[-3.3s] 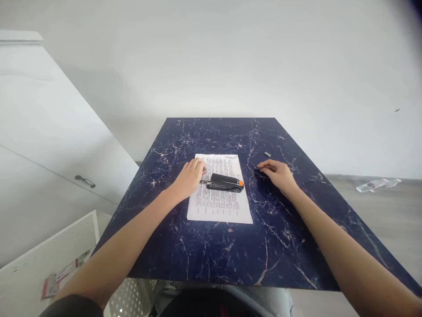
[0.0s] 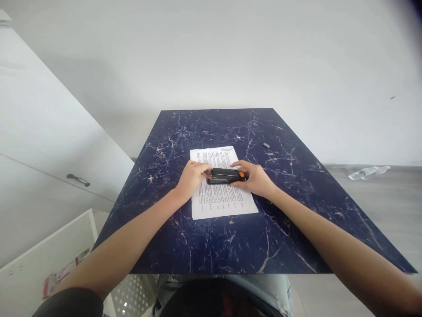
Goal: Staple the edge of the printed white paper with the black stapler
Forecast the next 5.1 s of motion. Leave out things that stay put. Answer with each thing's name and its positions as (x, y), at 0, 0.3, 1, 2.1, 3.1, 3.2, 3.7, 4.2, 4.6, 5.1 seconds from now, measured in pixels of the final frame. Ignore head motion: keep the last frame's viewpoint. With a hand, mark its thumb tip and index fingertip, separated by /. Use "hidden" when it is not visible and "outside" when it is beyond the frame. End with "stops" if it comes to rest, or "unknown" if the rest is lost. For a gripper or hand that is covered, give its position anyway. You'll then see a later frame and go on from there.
black stapler with orange button: (228, 176) (226, 176) (272, 185) (285, 186) (285, 186) (285, 186) (285, 186) (285, 186) (279, 188) (230, 186)
printed white paper: (222, 184) (222, 184) (267, 192) (276, 191) (276, 191) (276, 191) (276, 191) (276, 191) (270, 194) (222, 192)
left hand: (207, 171)/(208, 176) (204, 169)/(201, 172) (188, 162)/(187, 162) stops
right hand: (232, 184)/(232, 169) (232, 184)/(232, 170) (286, 194)/(284, 186) (320, 160)/(323, 165) (318, 161)/(318, 167) (318, 161)/(318, 167) (310, 152)/(310, 161) (308, 195)/(290, 189) (301, 195)/(284, 190) (245, 193)/(234, 185)

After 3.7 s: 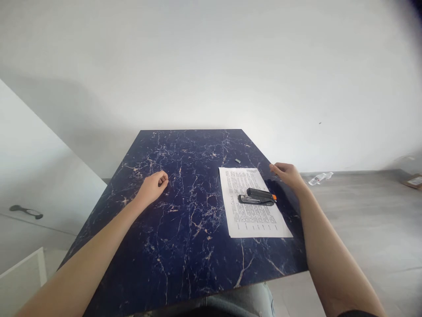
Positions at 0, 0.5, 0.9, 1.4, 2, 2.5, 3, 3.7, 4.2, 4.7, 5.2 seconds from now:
black stapler with orange button: (258, 197) (256, 198) (251, 200) (208, 202) (198, 202) (159, 206) (158, 208) (158, 208) (158, 208) (159, 207) (198, 199)
printed white paper: (251, 203) (251, 203) (245, 206) (202, 209) (190, 209) (150, 216) (151, 216) (151, 216) (151, 216) (153, 215) (192, 206)
small silver staple strip: (237, 161) (237, 161) (237, 161) (237, 161) (237, 161) (237, 161) (236, 163) (160, 166) (153, 166) stops
left hand: (167, 181)/(166, 182) (167, 182)/(167, 183) (167, 181)/(167, 182) (167, 182)/(166, 182) (157, 170)/(158, 172) (122, 168)/(125, 170) (126, 170)/(130, 172) (126, 171)/(129, 174) (126, 171)/(130, 174) (128, 171)/(131, 174) (130, 171)/(132, 173)
right hand: (270, 167)/(272, 174) (270, 204)/(258, 200) (265, 204)/(253, 201) (219, 207)/(211, 201) (204, 208)/(199, 201) (162, 215)/(160, 205) (236, 162)/(237, 160) (160, 167)/(160, 162) (150, 164)/(147, 167) (161, 213)/(151, 200) (201, 203)/(193, 192)

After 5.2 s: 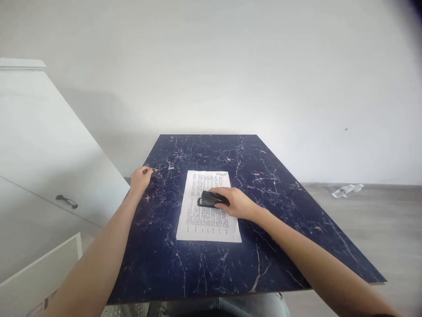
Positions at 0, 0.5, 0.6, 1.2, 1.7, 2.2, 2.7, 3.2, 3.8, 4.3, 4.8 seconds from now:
black stapler with orange button: (214, 200) (228, 185) (243, 181) (256, 190) (254, 197) (252, 204) (251, 205) (250, 205) (250, 205) (250, 205) (246, 206)
printed white paper: (208, 206) (212, 203) (212, 203) (211, 200) (208, 198) (207, 197) stops
left hand: (153, 170)/(154, 172) (178, 173)/(179, 174) (199, 187)/(200, 188) (232, 234)/(233, 209) (228, 225)/(231, 204) (228, 224)/(230, 203) (228, 224)/(230, 206) (227, 225)/(233, 213) stops
right hand: (218, 205)/(209, 193) (230, 189)/(227, 177) (244, 182)/(241, 168) (254, 193)/(246, 186) (251, 201)/(245, 196) (250, 209)/(239, 203) (248, 212)/(237, 203) (238, 184)/(233, 185) (238, 184)/(230, 185) (244, 180)/(245, 189) (239, 186)/(243, 196)

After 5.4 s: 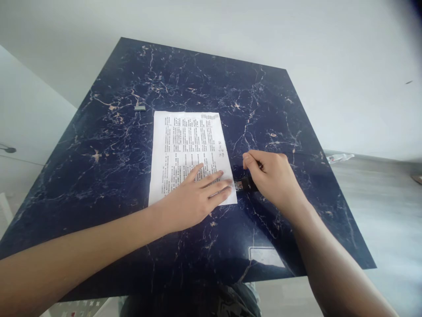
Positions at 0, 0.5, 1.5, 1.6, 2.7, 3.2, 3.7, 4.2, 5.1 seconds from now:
black stapler with orange button: (251, 183) (249, 183) (245, 183) (245, 183) (246, 184) (244, 185) (240, 184) (245, 184) (255, 183)
right hand: (247, 156)/(250, 173) (244, 157)/(255, 174) (244, 159)/(249, 174) (244, 159)/(249, 174) (245, 159)/(246, 172) (242, 160)/(246, 173) (237, 161)/(241, 171) (235, 163)/(239, 171) (247, 190)/(252, 185)

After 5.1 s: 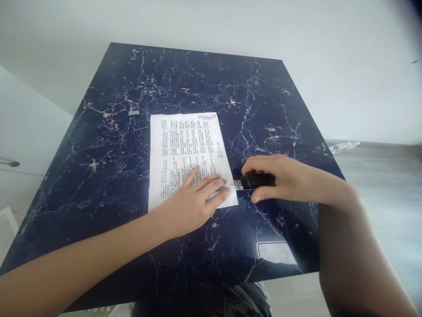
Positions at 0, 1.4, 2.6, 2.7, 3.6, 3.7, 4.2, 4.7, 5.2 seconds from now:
black stapler with orange button: (255, 180) (258, 172) (217, 141) (211, 148) (207, 151) (206, 152) (203, 150) (207, 150) (195, 154)
printed white paper: (189, 160) (189, 162) (207, 172) (210, 173) (209, 184) stops
left hand: (212, 203)/(230, 193) (221, 204)/(234, 189) (235, 244)/(247, 221) (234, 244)/(248, 222) (125, 122)/(140, 117) (120, 120)/(138, 113) (132, 124)/(153, 119) (130, 123)/(151, 114) (150, 126)/(175, 127)
right hand: (246, 189)/(252, 184) (269, 186)/(273, 181) (229, 158)/(230, 148) (221, 161)/(219, 151) (242, 157)/(234, 161) (240, 159)/(233, 163) (236, 160)/(231, 165) (216, 162)/(211, 153) (213, 182)/(181, 191)

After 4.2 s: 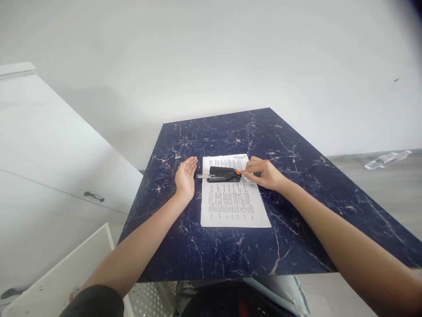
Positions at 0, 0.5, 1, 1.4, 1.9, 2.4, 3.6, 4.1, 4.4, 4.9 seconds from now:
black stapler with orange button: (224, 174) (227, 174) (218, 177) (232, 164) (227, 174) stops
small silver staple strip: hidden hidden hidden (189, 172) (200, 180) (217, 192) (274, 151) (272, 152) (271, 148) (270, 148)
left hand: (183, 162)/(193, 158) (183, 161)/(192, 155) (192, 161)/(205, 160) (192, 164)/(193, 166) (205, 179)/(212, 170) (224, 193)/(224, 189) (179, 163)/(176, 155) (177, 164)/(179, 162) (178, 164)/(180, 160) (176, 158)/(177, 152)
right hand: (243, 173)/(242, 178) (232, 177)/(228, 171) (231, 188)/(213, 193) (235, 170)/(237, 165) (229, 179)/(230, 173) (223, 197)/(219, 187) (278, 150)/(275, 151) (280, 153)/(271, 149) (279, 155)/(272, 147) (234, 173)/(232, 166)

